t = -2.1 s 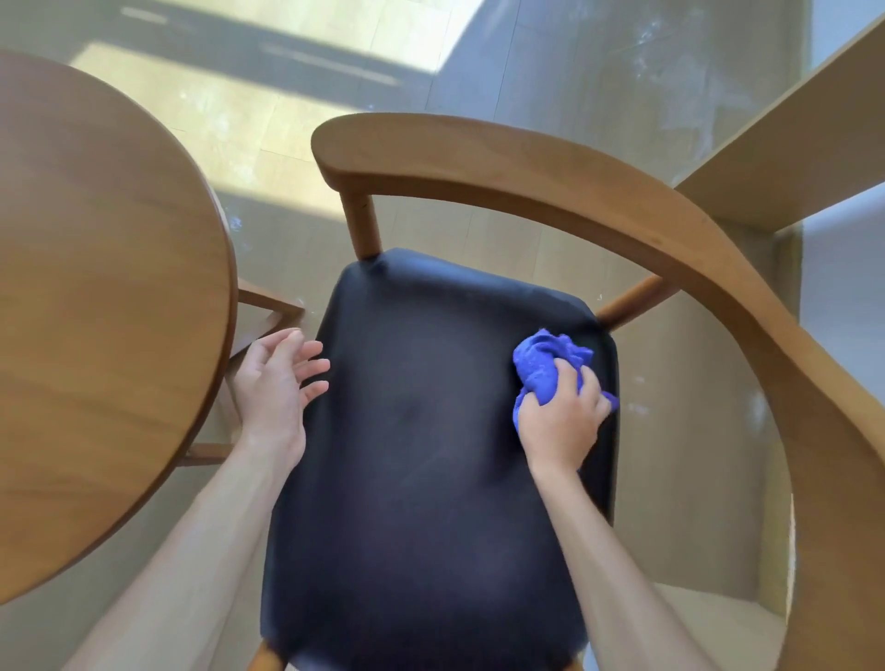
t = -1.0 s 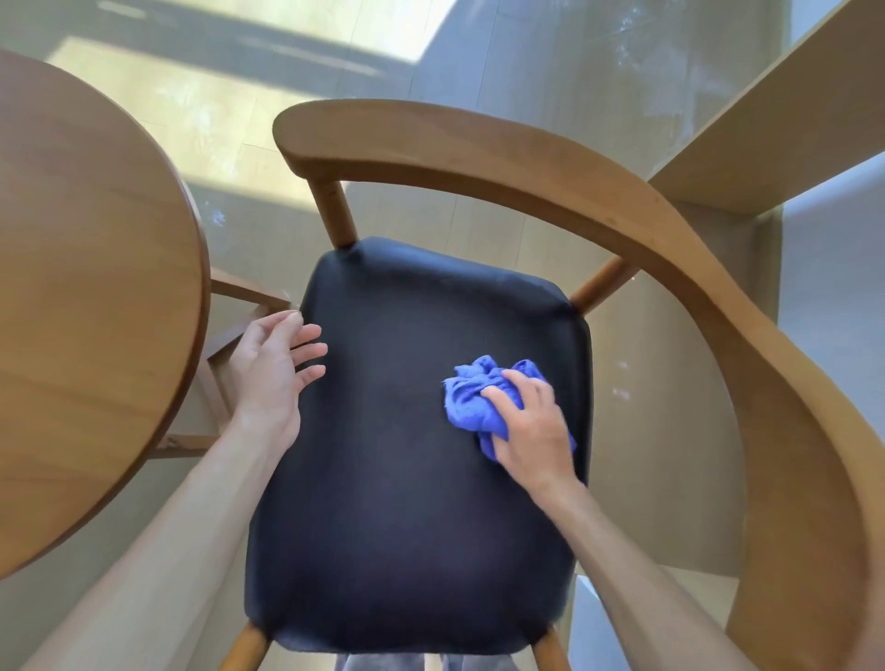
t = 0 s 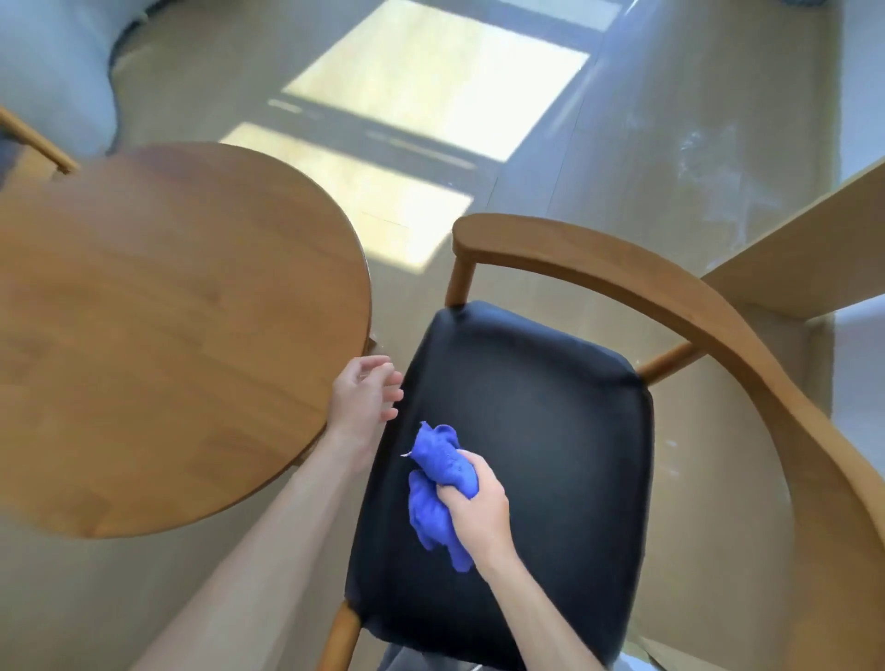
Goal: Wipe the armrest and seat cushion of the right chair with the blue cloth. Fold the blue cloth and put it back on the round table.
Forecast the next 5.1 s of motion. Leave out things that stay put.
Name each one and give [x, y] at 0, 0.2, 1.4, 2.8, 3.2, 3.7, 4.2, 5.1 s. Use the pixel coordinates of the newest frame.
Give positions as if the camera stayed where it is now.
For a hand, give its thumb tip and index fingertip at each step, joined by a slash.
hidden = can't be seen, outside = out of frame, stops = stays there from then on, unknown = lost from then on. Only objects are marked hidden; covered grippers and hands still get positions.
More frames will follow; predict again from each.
blue cloth: [440, 493] [478, 454] hidden hidden hidden hidden hidden hidden
left hand: [386, 365]/[392, 361] [402, 354]/[411, 347] unknown
right hand: [448, 483]/[438, 481] [480, 443]/[481, 413] unknown

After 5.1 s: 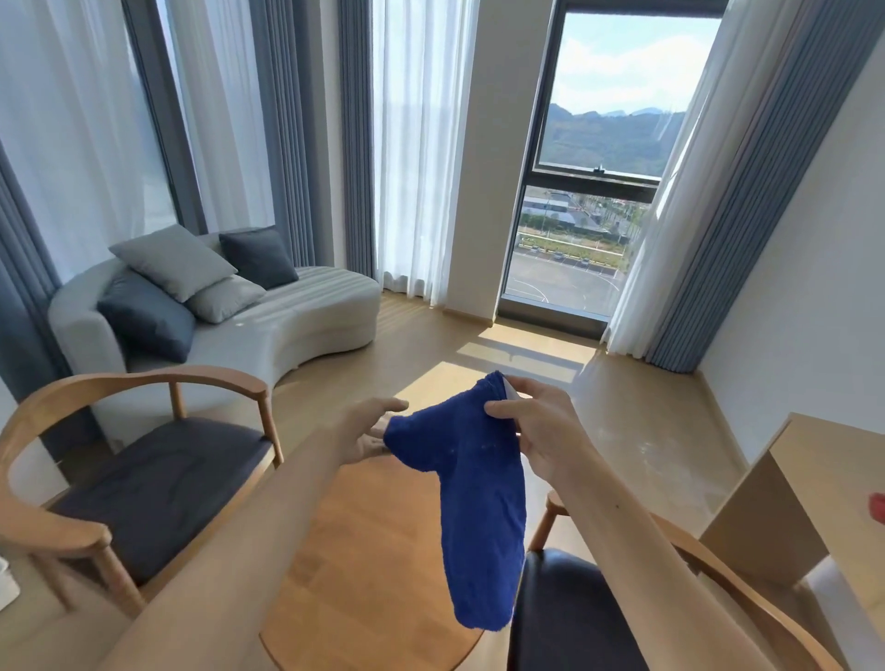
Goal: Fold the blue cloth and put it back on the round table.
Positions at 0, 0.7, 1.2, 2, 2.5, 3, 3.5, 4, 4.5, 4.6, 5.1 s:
blue cloth: [473, 477] [505, 460] [501, 448] [472, 452] [476, 444] [472, 442] [449, 450] [390, 549] [363, 547] [359, 552] [362, 543]
left hand: [408, 412]/[404, 417] [463, 452]/[468, 444] [447, 415]/[449, 387] [433, 392]/[428, 377] [432, 382]/[431, 381] [440, 410]/[439, 383] [414, 400]/[409, 403] [346, 480]/[349, 491] [332, 530]/[338, 525] [330, 528]/[336, 523] [345, 532]/[345, 519]
right hand: [484, 412]/[487, 379] [532, 407]/[535, 394] [544, 424]/[542, 403] [528, 425]/[530, 392] [538, 396]/[532, 386] [521, 427]/[514, 392] [495, 419]/[494, 420] [433, 537]/[429, 504] [406, 528]/[400, 509] [401, 531]/[395, 514] [393, 544]/[395, 517]

